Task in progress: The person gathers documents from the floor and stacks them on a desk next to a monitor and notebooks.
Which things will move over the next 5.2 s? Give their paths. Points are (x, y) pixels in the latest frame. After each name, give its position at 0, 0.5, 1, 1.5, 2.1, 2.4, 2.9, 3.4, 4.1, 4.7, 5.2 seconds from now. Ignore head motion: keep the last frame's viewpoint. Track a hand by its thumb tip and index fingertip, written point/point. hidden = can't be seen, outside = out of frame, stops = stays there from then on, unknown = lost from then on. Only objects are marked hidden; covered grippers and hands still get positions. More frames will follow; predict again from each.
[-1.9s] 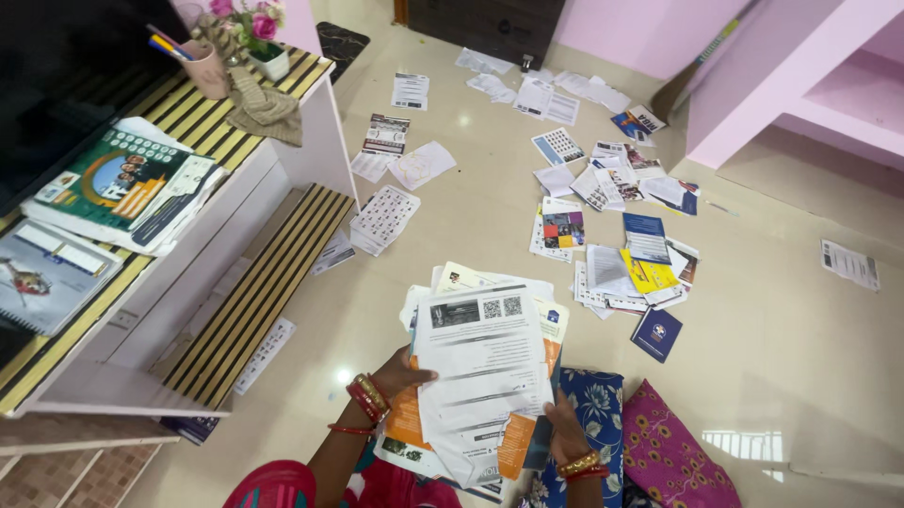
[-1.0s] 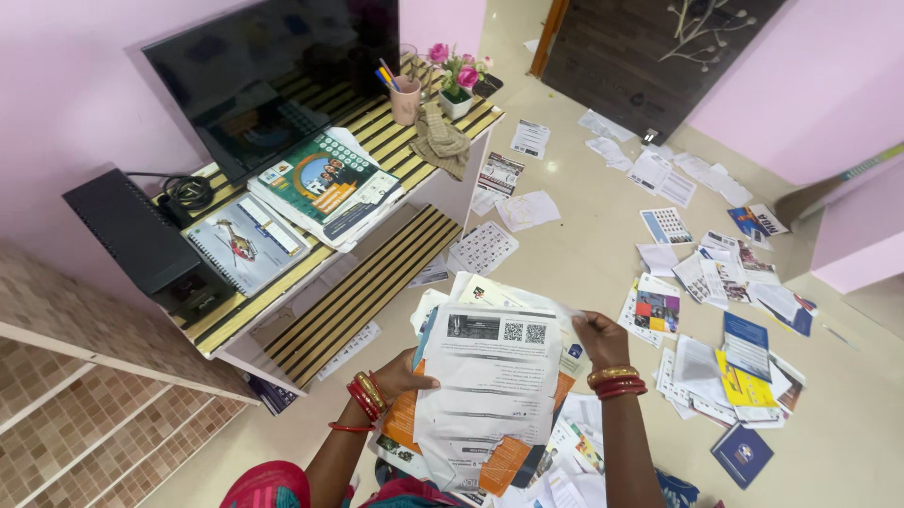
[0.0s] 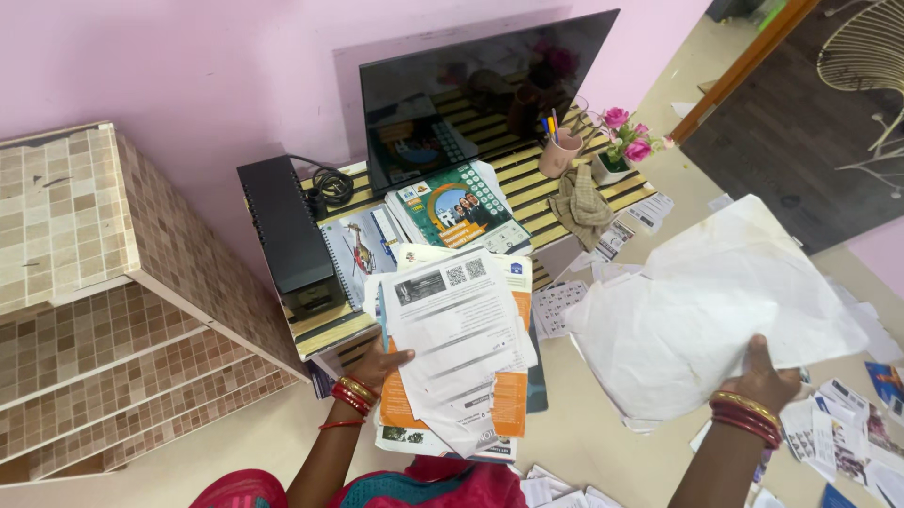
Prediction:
stack of papers and brochures: (455, 353) (537, 291) (547, 259) (531, 284) (482, 255) (475, 238) (467, 233) (465, 229) (466, 223) stops
large crumpled white sheet: (713, 310) (576, 273) (561, 245) (538, 268) (485, 243) (478, 230) (469, 227) (469, 222) (468, 216) stops
left hand: (412, 353)/(411, 322) (507, 281)/(494, 264) (523, 259)/(500, 246) (499, 263)/(483, 259) (439, 246)/(412, 246) (436, 234)/(410, 236) (434, 246)/(410, 254) (432, 248)/(416, 254) (449, 267)/(426, 272) stops
right hand: (748, 333)/(772, 320) (612, 246)/(616, 236) (586, 240)/(593, 209) (570, 262)/(562, 241) (520, 236)/(517, 215) (518, 222)/(509, 199) (505, 216)/(499, 195) (510, 205)/(505, 191) (527, 235)/(531, 223) (527, 248)/(532, 237) (525, 253)/(527, 245)

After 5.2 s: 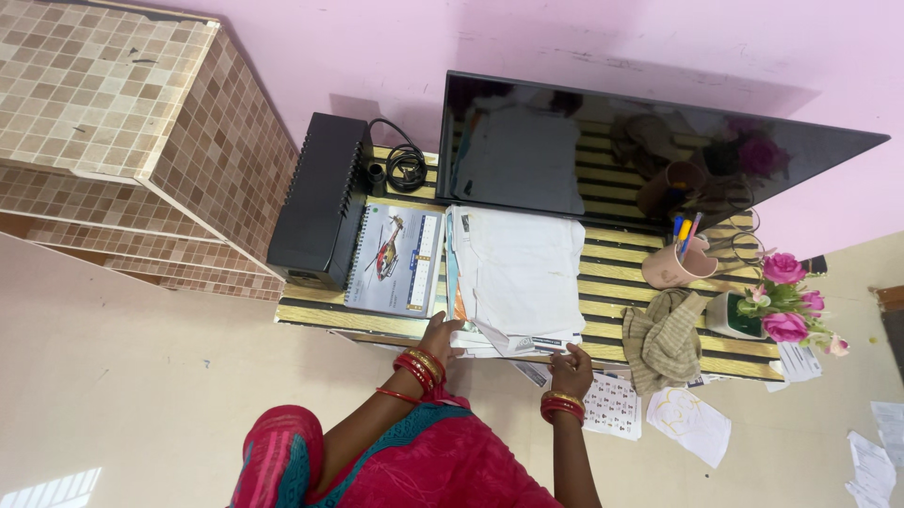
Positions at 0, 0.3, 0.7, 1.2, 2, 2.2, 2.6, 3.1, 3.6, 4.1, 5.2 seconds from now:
left hand: (462, 320)/(443, 314) (461, 321)/(445, 316) (458, 325)/(450, 316) (463, 327)/(465, 331) (467, 328)/(464, 326) (469, 328)/(469, 326) (469, 328)/(470, 328) (461, 335)/(462, 328) (458, 326)/(461, 323) (454, 327)/(458, 326) (457, 318)/(451, 306)
right hand: (555, 354)/(566, 345) (518, 339)/(525, 330) (463, 349)/(463, 338) (489, 330)/(492, 315) (502, 321)/(499, 313) (491, 328)/(498, 315) (481, 331)/(489, 316) (487, 324)/(487, 317) (489, 341)/(485, 335) (525, 332)/(526, 325) (539, 338)/(538, 321)

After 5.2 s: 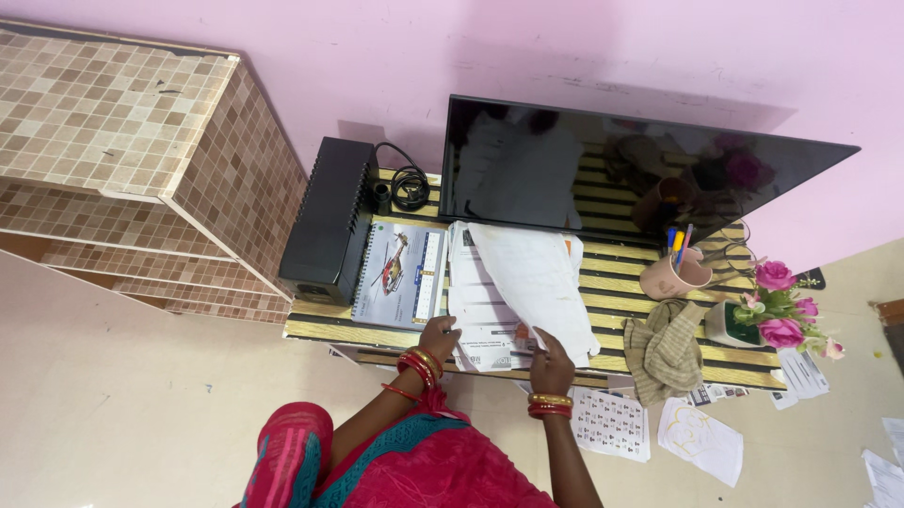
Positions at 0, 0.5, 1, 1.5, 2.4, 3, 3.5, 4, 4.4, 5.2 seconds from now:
stack of papers and brochures: (516, 298) (510, 299) (508, 298) (516, 300) (520, 295) (527, 294) (523, 297) (524, 294) (538, 293) (535, 293)
large crumpled white sheet: (537, 289) (499, 298) (497, 298) (507, 300) (513, 295) (520, 293) (520, 297) (522, 295) (536, 294) (535, 293)
left hand: (460, 330)/(454, 319) (458, 324)/(456, 317) (460, 302)/(437, 281) (483, 287)/(459, 265) (482, 259)/(472, 237) (491, 256)/(482, 225) (499, 317)/(473, 287) (493, 323)/(468, 299) (501, 321)/(476, 295) (488, 349)/(496, 306)
right hand: (540, 347)/(539, 330) (490, 367)/(482, 342) (523, 329)/(534, 319) (536, 340)/(558, 322) (548, 344)/(567, 328) (555, 352)/(582, 338) (561, 353)/(585, 348) (573, 333)/(597, 327) (578, 332)/(605, 320) (506, 350)/(513, 339)

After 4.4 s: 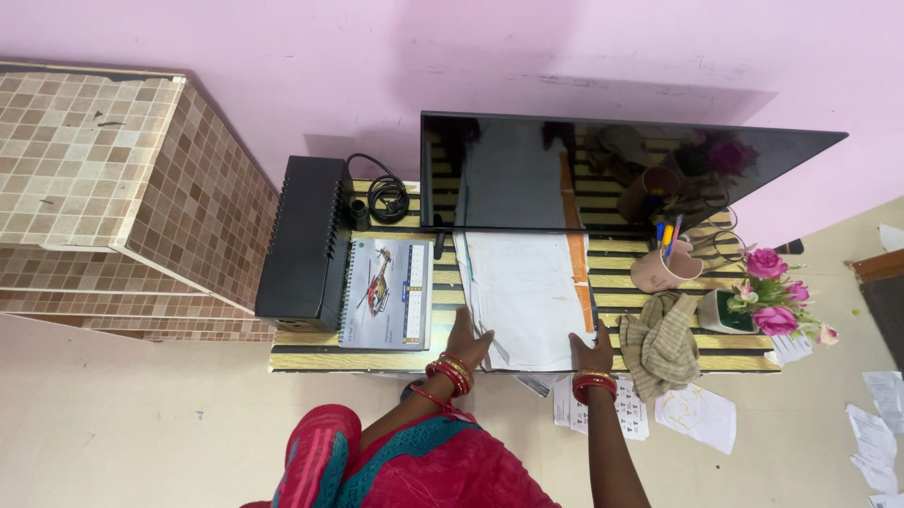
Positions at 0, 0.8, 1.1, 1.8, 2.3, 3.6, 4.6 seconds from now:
left hand: (490, 331)/(462, 305) (480, 363)/(484, 317) (479, 355)/(470, 320) (482, 348)/(480, 346) (482, 337)/(472, 334) (487, 346)/(479, 343) (482, 335)/(476, 340)
right hand: (570, 335)/(596, 319) (498, 364)/(504, 352) (513, 360)/(505, 345) (516, 367)/(508, 351) (512, 354)/(514, 351) (519, 344)/(518, 334) (504, 361)/(493, 342)

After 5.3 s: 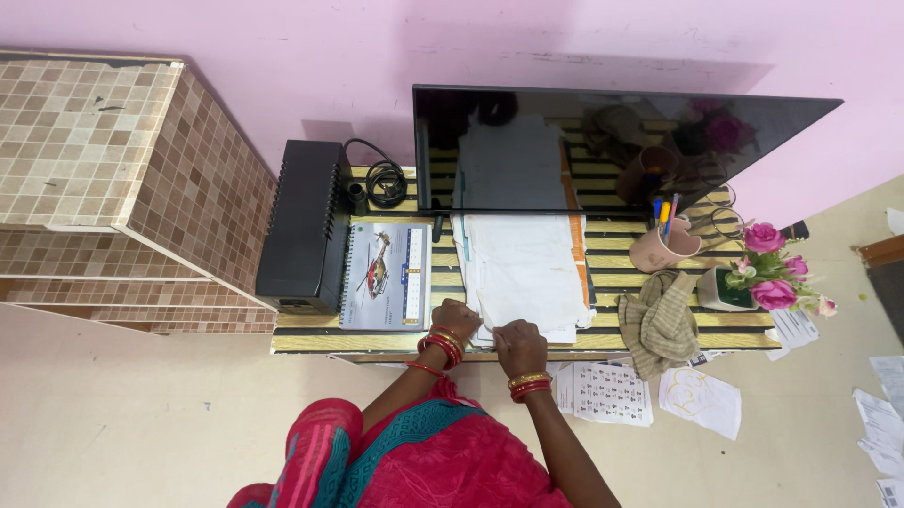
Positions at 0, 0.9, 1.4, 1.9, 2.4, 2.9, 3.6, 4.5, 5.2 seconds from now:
stack of papers and brochures: (523, 279) (522, 278) (522, 281) (510, 276) (515, 289) (535, 297) (530, 283) (521, 280) (532, 279)
large crumpled white sheet: (527, 277) (525, 275) (523, 278) (507, 275) (511, 290) (526, 297) (524, 283) (514, 278) (525, 276)
left hand: (482, 320)/(473, 321) (474, 328)/(466, 323) (487, 320)/(466, 311) (460, 305)/(447, 314) (470, 304)/(445, 290) (470, 269)/(457, 250) (466, 315)/(434, 297) (457, 304)/(433, 284) (470, 312)/(447, 306)
right hand: (496, 334)/(497, 331) (503, 342)/(496, 322) (569, 308)/(599, 298) (559, 306)/(577, 299) (548, 318)/(560, 315) (528, 351)/(531, 355) (609, 278)/(609, 276) (609, 268)/(611, 274) (596, 274)/(609, 261)

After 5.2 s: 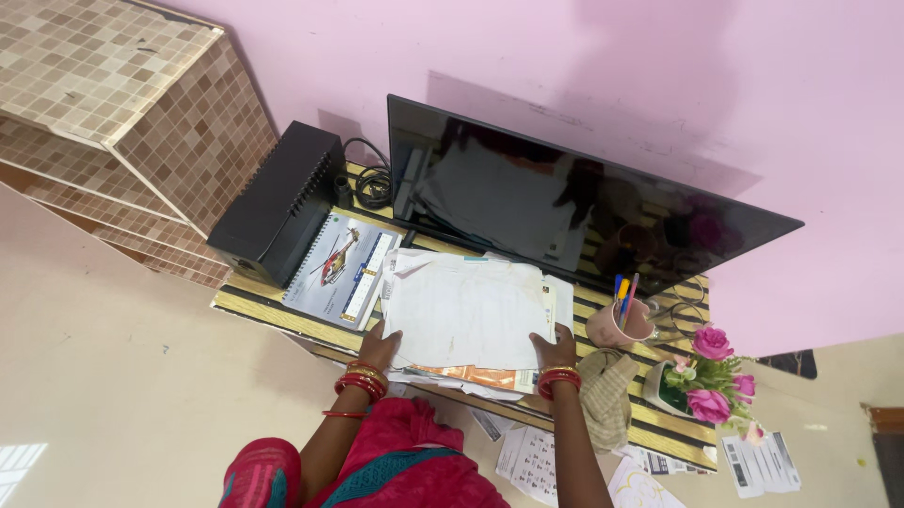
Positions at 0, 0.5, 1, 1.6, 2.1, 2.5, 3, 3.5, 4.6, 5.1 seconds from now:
large crumpled white sheet: (465, 316) (472, 325) (448, 316) (453, 317) (454, 311) (454, 312) (456, 309) (455, 311) (451, 307) (443, 302)
left hand: (400, 333)/(385, 322) (397, 341)/(388, 329) (380, 341)/(359, 327) (475, 392)/(498, 355) (483, 386)/(493, 350) (488, 397)/(494, 348) (510, 386)/(500, 339) (509, 385)/(505, 337) (504, 346)/(503, 328) (493, 327)/(496, 308)
right hand: (533, 335)/(552, 327) (554, 335)/(575, 327) (534, 343)/(551, 323) (542, 360)/(550, 338) (536, 371)/(542, 349) (532, 363)/(542, 348) (536, 364)/(542, 341) (525, 361)/(537, 339) (525, 371)/(541, 345) (532, 371)/(542, 343)

